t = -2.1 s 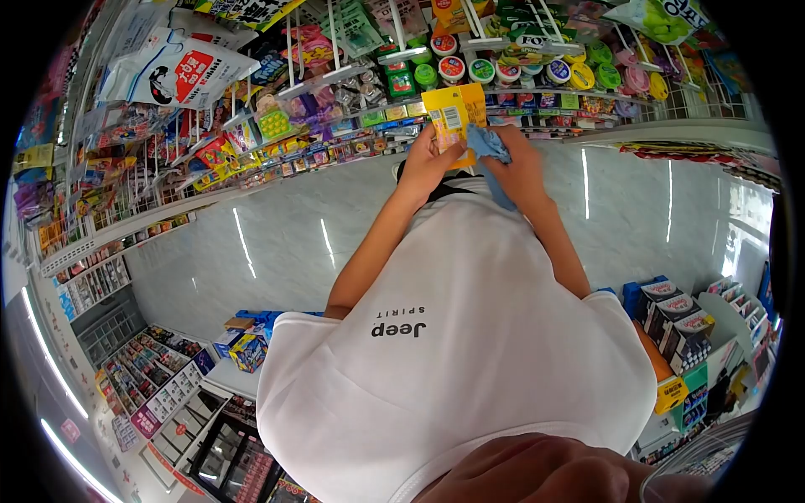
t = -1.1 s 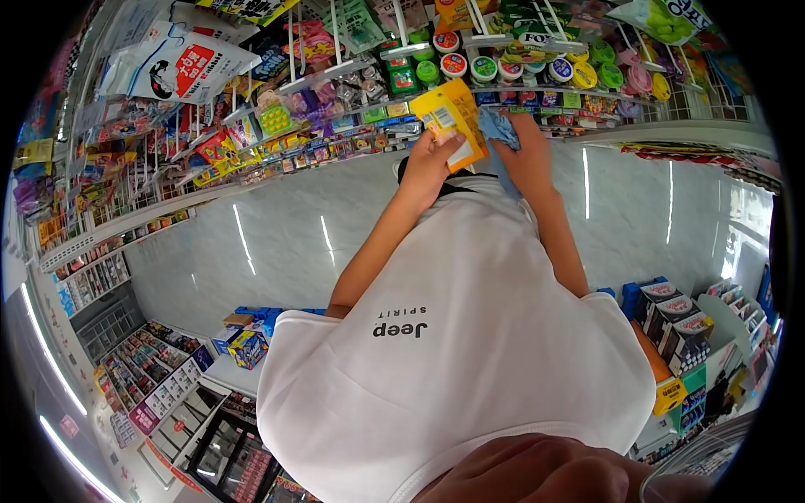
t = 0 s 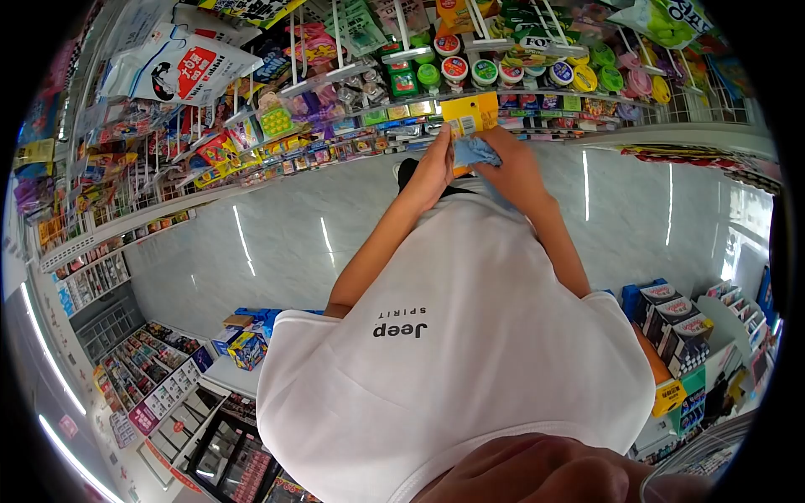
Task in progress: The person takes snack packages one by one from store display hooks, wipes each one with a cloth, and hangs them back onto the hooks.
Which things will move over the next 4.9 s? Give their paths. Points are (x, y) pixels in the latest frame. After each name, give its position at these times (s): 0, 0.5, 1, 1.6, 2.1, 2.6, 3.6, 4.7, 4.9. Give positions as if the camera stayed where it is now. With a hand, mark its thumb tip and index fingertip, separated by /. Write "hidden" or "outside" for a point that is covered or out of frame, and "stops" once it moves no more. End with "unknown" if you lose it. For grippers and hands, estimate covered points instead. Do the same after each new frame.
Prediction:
yellow-orange candy packet: (472, 131) (482, 147) (481, 149) (478, 148) (482, 143) (468, 130) (466, 90) (482, 66) (483, 66)
blue cleaning cloth: (475, 153) (487, 142) (513, 133) (490, 134) (480, 148) (493, 150) (533, 149) (522, 152) (522, 152)
left hand: (442, 125)/(465, 137) (459, 138)/(476, 141) (478, 160)/(484, 145) (475, 159)/(479, 147) (470, 158)/(477, 152) (455, 144)/(466, 130) (463, 99)/(457, 91) (474, 72)/(473, 67) (475, 73)/(474, 68)
right hand: (474, 163)/(477, 136) (483, 147)/(488, 123) (510, 134)/(517, 112) (498, 146)/(493, 117) (479, 158)/(481, 132) (492, 144)/(493, 124) (532, 128)/(530, 124) (521, 131)/(519, 126) (521, 132)/(520, 127)

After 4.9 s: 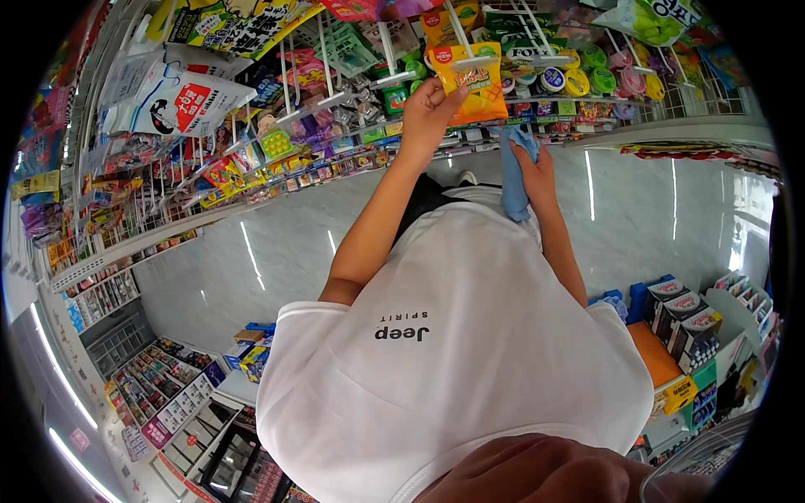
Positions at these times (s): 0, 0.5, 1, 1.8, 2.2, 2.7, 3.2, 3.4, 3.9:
yellow-orange candy packet: (469, 84) (472, 83) (454, 36) (455, 30) stops
blue cleaning cloth: (516, 165) (516, 165) (516, 167) (530, 175) (554, 194) (565, 246) (585, 273) (593, 246) (593, 162)
green Fox's candy packet: (521, 52) (521, 52) (521, 52) (521, 52) (522, 42) (517, 38) (547, 108) (536, 145) (564, 146)
left hand: (462, 91)/(462, 85) (464, 86)/(461, 83) (454, 57)/(444, 52) (518, 77)/(495, 58) (522, 56)/(516, 27) (537, 69)/(517, 50) (553, 123)/(543, 107) (540, 159)/(535, 149) (577, 167)/(571, 149)
right hand: (513, 144)/(512, 139) (514, 146)/(513, 140) (514, 146)/(514, 142) (531, 150)/(531, 150) (558, 173)/(557, 169) (571, 226)/(570, 225) (594, 255)/(591, 255) (603, 229)/(599, 226) (591, 173)/(597, 149)

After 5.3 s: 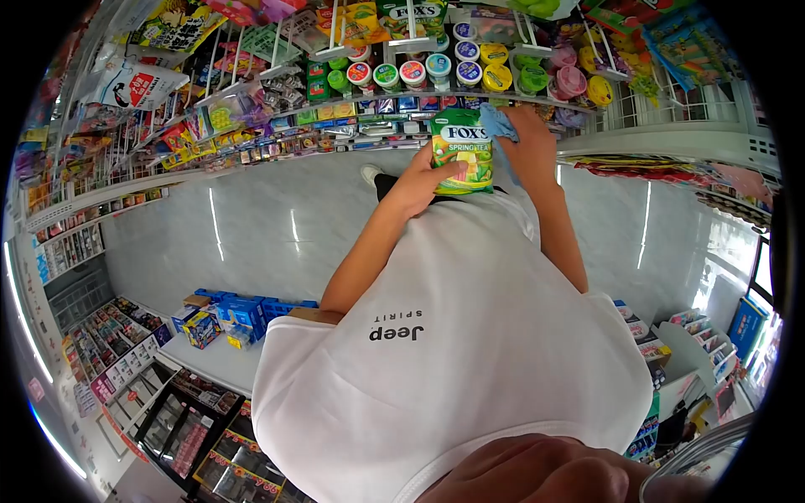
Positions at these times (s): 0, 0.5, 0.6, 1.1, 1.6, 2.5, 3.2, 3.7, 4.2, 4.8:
blue cleaning cloth: (497, 124) (447, 166) (444, 174) (476, 157) (481, 140) (502, 146) (521, 145) (486, 144) (493, 135) (464, 158)
green Fox's candy packet: (463, 151) (455, 136) (451, 134) (441, 130) (463, 144) (476, 145) (453, 138) (456, 142) (459, 145) (442, 135)
left hand: (464, 163)/(465, 141) (431, 123)/(456, 125) (428, 121)/(453, 124) (412, 121)/(441, 119) (452, 140)/(459, 130) (462, 149)/(459, 123) (451, 144)/(448, 127) (453, 143)/(452, 127) (459, 147)/(459, 134) (435, 131)/(438, 125)
right hand: (501, 138)/(500, 111) (458, 170)/(445, 154) (454, 177)/(441, 164) (486, 162)/(475, 142) (492, 148)/(485, 122) (495, 145)/(494, 125) (520, 139)/(527, 121) (482, 152)/(487, 127) (489, 140)/(496, 114) (469, 170)/(466, 145)

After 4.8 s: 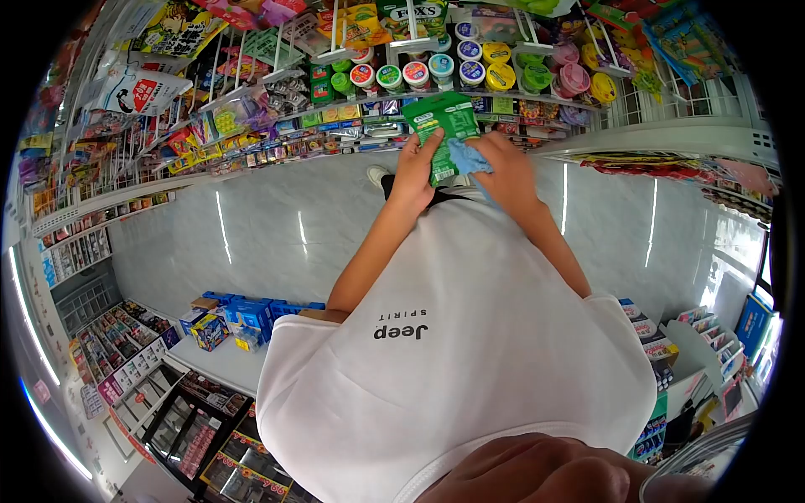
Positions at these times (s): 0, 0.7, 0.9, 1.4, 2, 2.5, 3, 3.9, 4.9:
blue cleaning cloth: (468, 158) (472, 154) (486, 140) (483, 138) (464, 153) (449, 185) (470, 163) (482, 138) (496, 146)
green Fox's candy packet: (447, 136) (450, 137) (464, 148) (470, 153) (468, 152) (454, 138) (446, 137) (467, 150) (471, 147)
left hand: (439, 132)/(442, 125) (435, 128)/(446, 124) (454, 139)/(464, 132) (450, 137)/(466, 134) (437, 134)/(453, 130) (440, 129)/(451, 126) (439, 131)/(441, 125) (467, 158)/(463, 135) (458, 148)/(451, 123)
right hand: (474, 170)/(470, 145) (473, 164)/(472, 140) (482, 146)/(487, 122) (481, 142)/(482, 119) (467, 160)/(465, 140) (456, 189)/(447, 173) (478, 169)/(470, 147) (488, 147)/(484, 122) (490, 142)/(489, 123)

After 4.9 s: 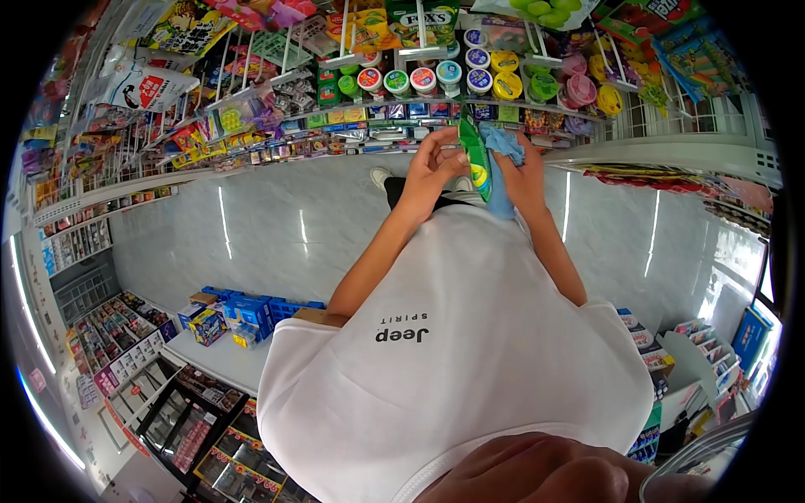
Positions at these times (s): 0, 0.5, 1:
blue cleaning cloth: (501, 157) (511, 156) (521, 160)
green Fox's candy packet: (475, 157) (448, 122) (432, 83)
left hand: (463, 158)/(457, 132) (448, 133)/(440, 118) (433, 89)/(422, 77)
right hand: (494, 153)/(495, 134) (507, 141)/(507, 129) (518, 147)/(522, 135)

